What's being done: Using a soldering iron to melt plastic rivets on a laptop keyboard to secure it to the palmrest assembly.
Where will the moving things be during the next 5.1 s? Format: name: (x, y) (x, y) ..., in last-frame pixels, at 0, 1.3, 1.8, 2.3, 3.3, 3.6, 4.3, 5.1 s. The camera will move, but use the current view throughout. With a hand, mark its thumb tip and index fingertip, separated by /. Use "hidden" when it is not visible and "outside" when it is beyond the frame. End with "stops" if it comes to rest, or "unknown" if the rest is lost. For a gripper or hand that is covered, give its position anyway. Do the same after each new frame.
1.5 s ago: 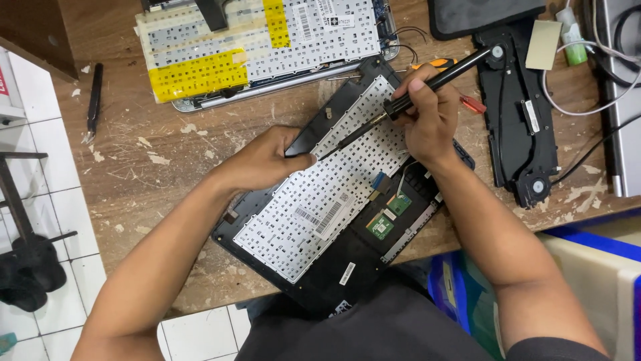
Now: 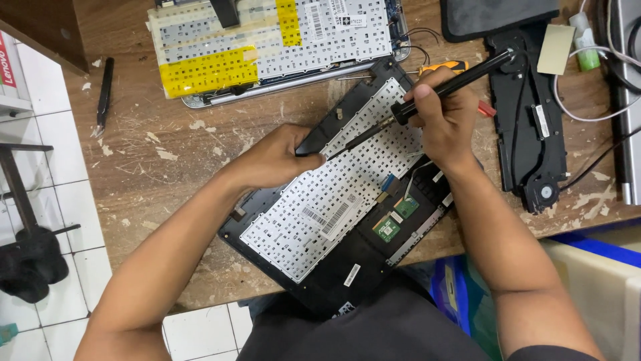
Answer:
black soldering iron: (413, 107) (412, 109) (411, 110) (412, 110) (413, 109) (409, 112) (401, 116) (399, 117)
left hand: (327, 163)/(336, 158) (323, 164)/(306, 165) (316, 158)/(313, 165) (317, 163)/(316, 167) (314, 165)/(314, 167) (308, 164)/(308, 163) (314, 171)/(313, 162) (314, 171)/(312, 154)
right hand: (421, 85)/(413, 100) (425, 82)/(416, 99) (423, 83)/(408, 98) (424, 82)/(410, 96) (426, 83)/(408, 98) (419, 88)/(401, 101) (410, 91)/(394, 106) (411, 92)/(394, 105)

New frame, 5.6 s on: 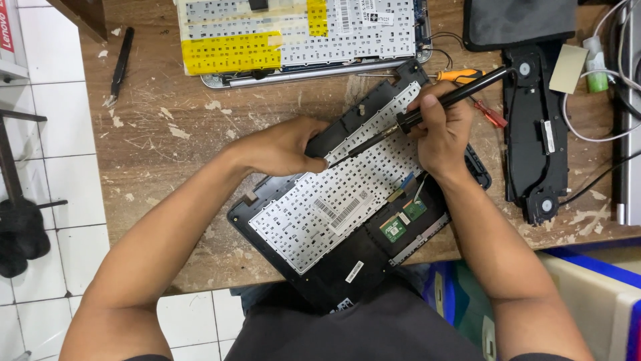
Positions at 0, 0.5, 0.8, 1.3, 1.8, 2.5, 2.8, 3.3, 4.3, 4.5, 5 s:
black soldering iron: (415, 117) (416, 120) (418, 122) (417, 123) (433, 118) (431, 116) stops
left hand: (323, 165)/(323, 143) (325, 168)/(325, 141) (326, 169)/(327, 138) (328, 174)/(330, 138) (328, 177)/(331, 135) (318, 176)/(324, 128) (318, 178)/(325, 126) (318, 184)/(324, 122) (323, 176)/(324, 123) (323, 183)/(325, 124) (322, 155)/(329, 120)
right hand: (430, 93)/(411, 105) (428, 96)/(414, 106) (422, 101)/(415, 108) (419, 104)/(414, 111) (446, 96)/(435, 104) stops

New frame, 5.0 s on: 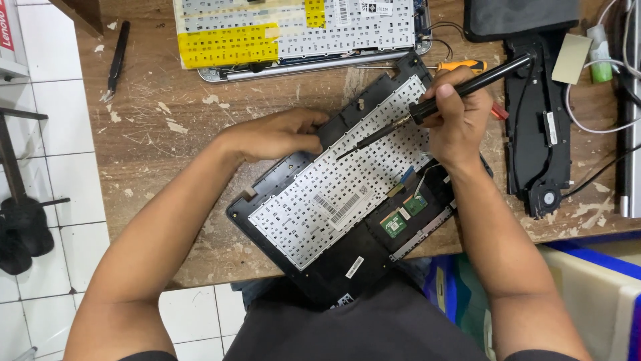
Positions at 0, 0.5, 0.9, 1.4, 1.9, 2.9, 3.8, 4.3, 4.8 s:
black soldering iron: (429, 108) (426, 109) (422, 109) (420, 103) (416, 101) stops
left hand: (322, 148)/(330, 113) (308, 119)/(318, 128) (318, 110)/(315, 134) (317, 141)/(326, 119) (315, 152)/(333, 117) (316, 152)/(323, 129) (298, 143)/(310, 117) (302, 147)/(299, 127) (309, 143)/(293, 128)
right hand: (444, 85)/(435, 96) (440, 84)/(426, 94) (436, 85)/(422, 96) (438, 79)/(421, 90) (437, 74)/(420, 85) stops

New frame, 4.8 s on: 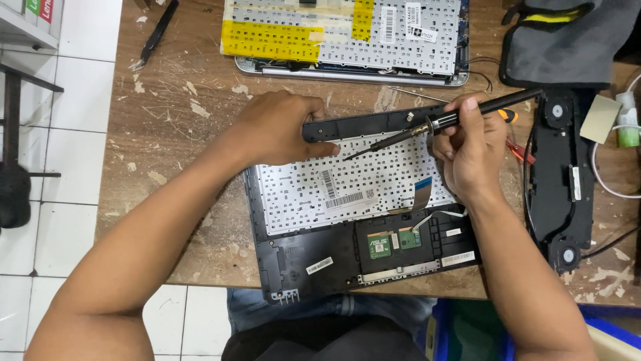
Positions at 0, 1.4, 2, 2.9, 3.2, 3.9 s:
black laptop palmrest with white keyboard backplate: (361, 202) (360, 200) (361, 202) (370, 201) (375, 201) (370, 210)
left hand: (329, 149)/(315, 131) (326, 146)/(318, 132) (319, 145)/(316, 130) (311, 150)/(328, 121) (318, 151)/(329, 124) (311, 159)/(320, 140)
right hand: (470, 101)/(448, 110) (470, 100)/(447, 109) (467, 102)/(442, 109) (485, 101)/(457, 107) (485, 99)/(456, 105) (461, 110)/(440, 113)

